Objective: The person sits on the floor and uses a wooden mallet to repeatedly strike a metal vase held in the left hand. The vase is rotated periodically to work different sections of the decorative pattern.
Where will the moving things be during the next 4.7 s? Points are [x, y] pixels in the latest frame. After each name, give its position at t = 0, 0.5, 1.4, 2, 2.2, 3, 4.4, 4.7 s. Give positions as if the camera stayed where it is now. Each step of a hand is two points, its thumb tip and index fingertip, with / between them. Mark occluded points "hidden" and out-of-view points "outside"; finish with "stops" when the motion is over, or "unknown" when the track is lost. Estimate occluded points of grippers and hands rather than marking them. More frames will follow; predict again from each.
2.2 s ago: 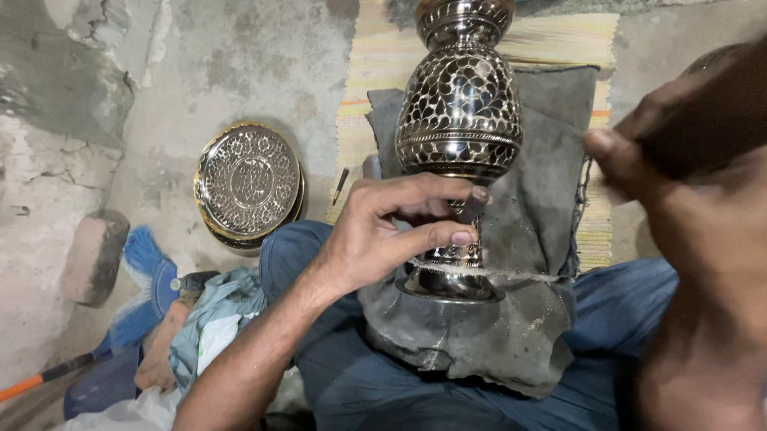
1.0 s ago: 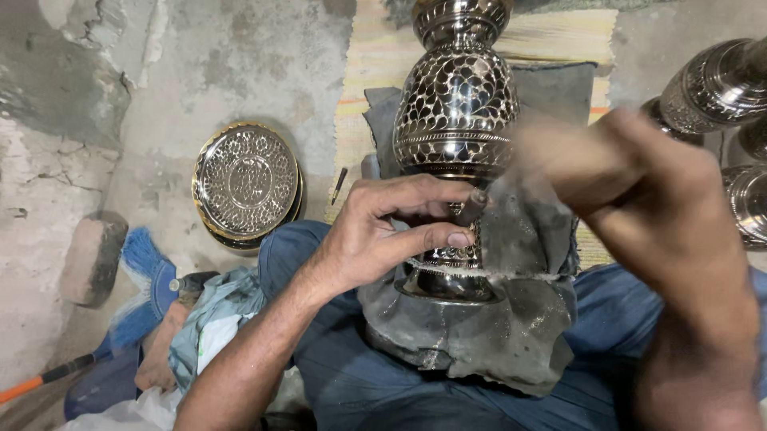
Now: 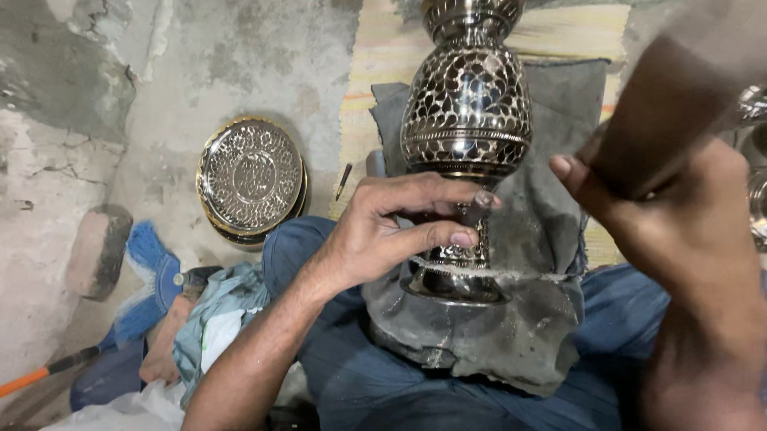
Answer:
wooden mallet: [665, 114] [576, 159] [555, 188] [555, 182] [696, 171] [541, 194] [540, 182] [700, 146]
left hand: [462, 240]/[477, 199] [463, 240]/[476, 197] [463, 242]/[478, 203] [456, 248]/[470, 210] [452, 245]/[469, 207] [453, 247]/[466, 222] [451, 229]/[474, 193] [464, 240]/[476, 199]
right hand: [563, 172]/[585, 165] [576, 179]/[583, 165] [588, 199]/[589, 164] [588, 175]/[594, 151] [574, 174]/[609, 153] [581, 184]/[589, 173] [584, 182]/[591, 163] [573, 136]/[607, 140]

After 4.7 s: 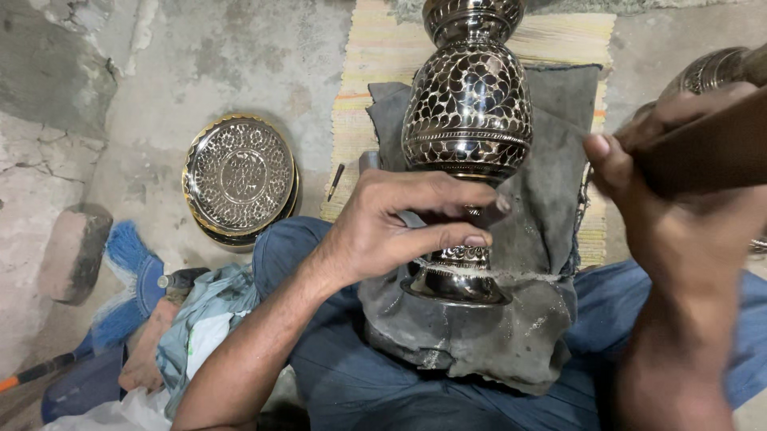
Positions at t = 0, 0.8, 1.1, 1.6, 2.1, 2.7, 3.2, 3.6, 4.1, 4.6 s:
wooden mallet: [707, 150] [564, 224] [557, 104] [557, 119] [558, 121] [460, 159] [479, 149] [515, 54] [489, 132] [498, 133]
short metal chisel: [491, 213] [385, 123] [352, 95] [410, 76] [438, 197] [434, 200] [429, 203] stops
left hand: [472, 241]/[485, 199] [463, 258]/[494, 220] [374, 92]/[377, 76] [407, 95]/[400, 70] [460, 219]/[434, 180] [449, 228]/[418, 212] [447, 230]/[423, 209] [445, 224]/[422, 203] stops
right hand: [583, 138]/[616, 143] [557, 159]/[582, 155] [507, 175]/[563, 101] [522, 165]/[526, 128] [531, 177]/[555, 136] [535, 153]/[508, 92] [570, 127]/[530, 89] [566, 121]/[567, 75] [583, 124]/[553, 93] [546, 124]/[527, 82]

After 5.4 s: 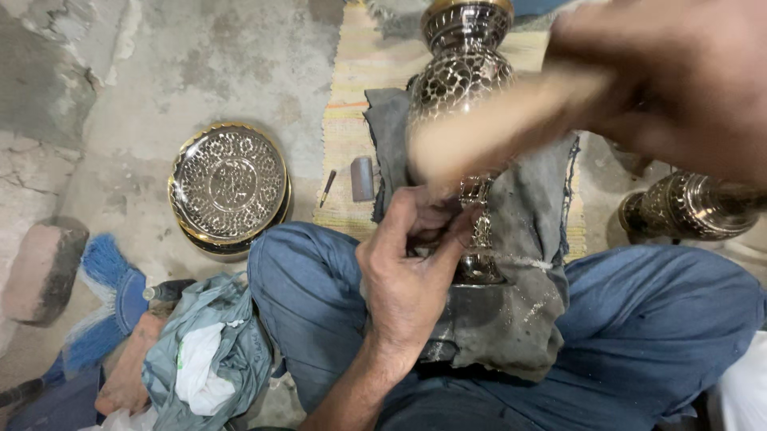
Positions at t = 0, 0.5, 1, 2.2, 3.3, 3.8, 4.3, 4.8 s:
wooden mallet: [515, 120] [515, 122] [500, 104] [537, 36] [665, 97] [633, 107] [548, 159] [567, 141]
short metal chisel: [433, 190] [425, 194] [428, 179] [426, 180] [519, 180] stops
left hand: [471, 216]/[441, 201] [449, 204]/[422, 187] [448, 195]/[428, 173] [446, 195]/[420, 164] [517, 214]/[512, 172] [520, 212]/[514, 178] [520, 207]/[514, 172] [515, 212]/[509, 179]
right hand: [572, 123]/[562, 77] [583, 124]/[563, 75] [563, 99]/[540, 58] [575, 89]/[573, 29] [581, 162]/[590, 152] [568, 168]/[586, 162] [566, 172]/[577, 159] [578, 168]/[581, 137]

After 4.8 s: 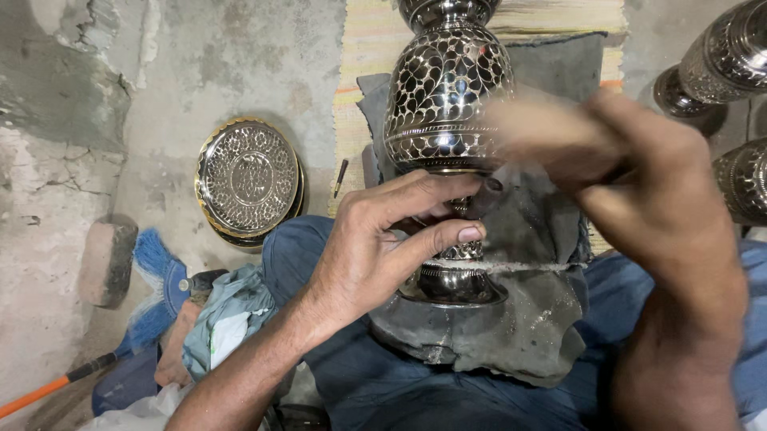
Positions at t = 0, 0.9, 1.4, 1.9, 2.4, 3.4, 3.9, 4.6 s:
wooden mallet: [557, 138] [552, 163] [568, 180] [524, 131] [607, 6] [546, 40] [501, 130] [497, 129]
short metal chisel: [484, 199] [478, 216] [474, 226] [421, 199] [422, 191] [427, 184] [428, 193] [429, 197]
left hand: [473, 238]/[473, 195] [463, 238]/[466, 196] [461, 256]/[475, 212] [428, 235]/[412, 188] [430, 229]/[416, 183] [435, 221]/[424, 175] [433, 218]/[424, 168] [437, 222]/[425, 176]
right hand: [572, 170]/[574, 133] [566, 176]/[582, 133] [581, 190]/[604, 167] [569, 156]/[584, 111] [573, 86]/[599, 72] [555, 127]/[578, 108] [565, 145]/[562, 97] [557, 138]/[558, 93]

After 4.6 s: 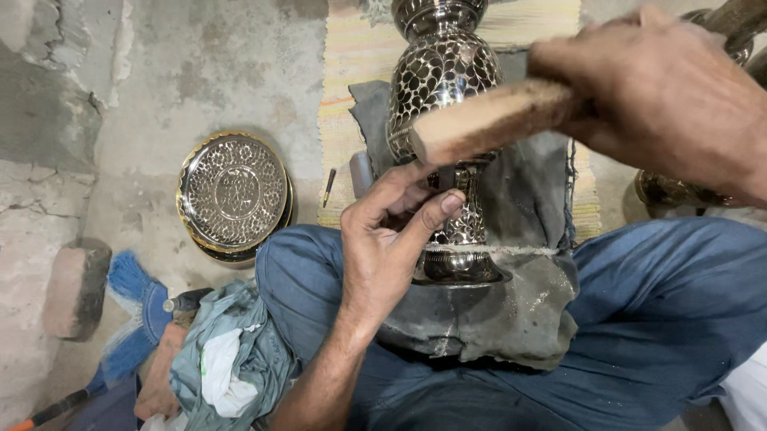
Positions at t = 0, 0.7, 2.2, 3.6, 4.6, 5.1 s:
wooden mallet: [497, 120] [550, 49] [524, 57] [508, 125] [557, 26] [550, 32]
short metal chisel: [446, 180] [439, 177] [384, 22] [432, 214] [448, 198] [444, 193]
left hand: [456, 201]/[441, 162] [452, 209]/[433, 168] [383, 53]/[375, 34] [449, 221]/[430, 196] [464, 219]/[432, 190] [464, 215]/[431, 181]
right hand: [552, 125]/[551, 85] [532, 127]/[547, 107] [508, 131]/[505, 69] [533, 175]/[542, 129] [562, 110]/[570, 43] [565, 114]/[567, 51]

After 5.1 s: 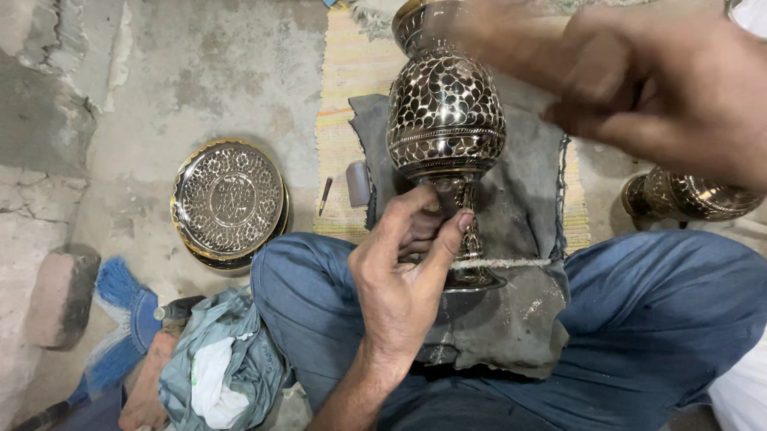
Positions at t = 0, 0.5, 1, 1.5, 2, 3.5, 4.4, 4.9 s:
wooden mallet: [545, 54] [498, 142] [498, 145] [498, 141] [506, 161] [526, 103] [569, 48] [510, 121]
short metal chisel: [446, 201] [447, 202] [451, 201] [452, 197] hidden [474, 162] [475, 159] [475, 167]
left hand: [465, 222]/[434, 189] [464, 217]/[436, 186] [466, 215]/[436, 191] [467, 216]/[439, 189] [467, 225]/[439, 196] [483, 182]/[459, 160] [483, 184]/[461, 150] [483, 182]/[463, 144]
right hand: [559, 129]/[561, 72] [577, 151]/[553, 100] [575, 146]/[559, 103] [571, 147]/[564, 110] [575, 143]/[562, 98] [568, 109]/[571, 57] [544, 118]/[554, 101] [554, 124]/[552, 91]

